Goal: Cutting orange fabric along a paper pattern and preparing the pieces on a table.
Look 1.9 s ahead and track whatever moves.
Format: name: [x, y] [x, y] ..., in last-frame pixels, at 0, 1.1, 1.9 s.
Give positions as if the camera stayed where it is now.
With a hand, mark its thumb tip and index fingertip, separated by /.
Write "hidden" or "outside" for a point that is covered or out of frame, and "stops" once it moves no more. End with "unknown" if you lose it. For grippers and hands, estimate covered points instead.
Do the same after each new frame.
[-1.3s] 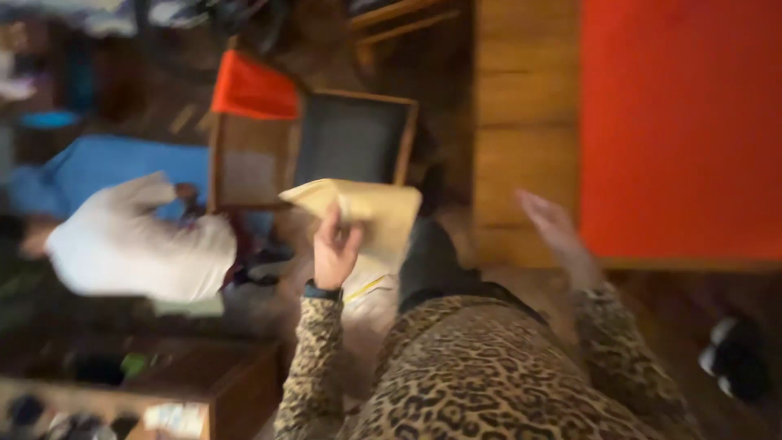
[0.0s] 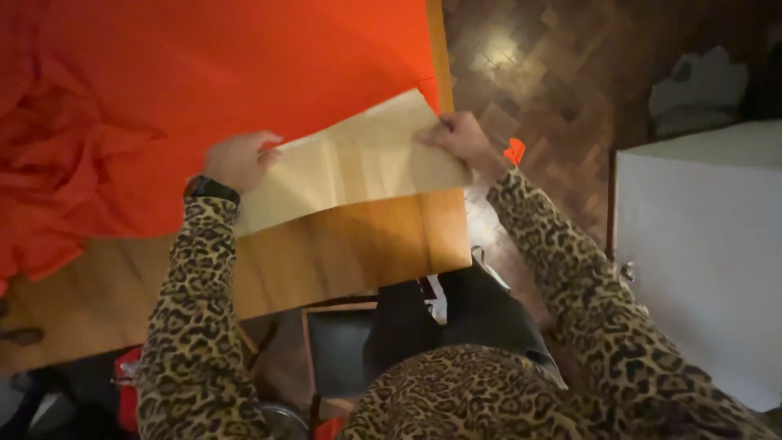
tan paper pattern piece: [348, 163] [360, 165] [320, 258]
left hand: [275, 152]/[274, 137] [275, 155]/[270, 157] [78, 129]/[59, 86]
right hand: [420, 135]/[422, 133] [435, 139]/[438, 133] [408, 111]/[409, 75]

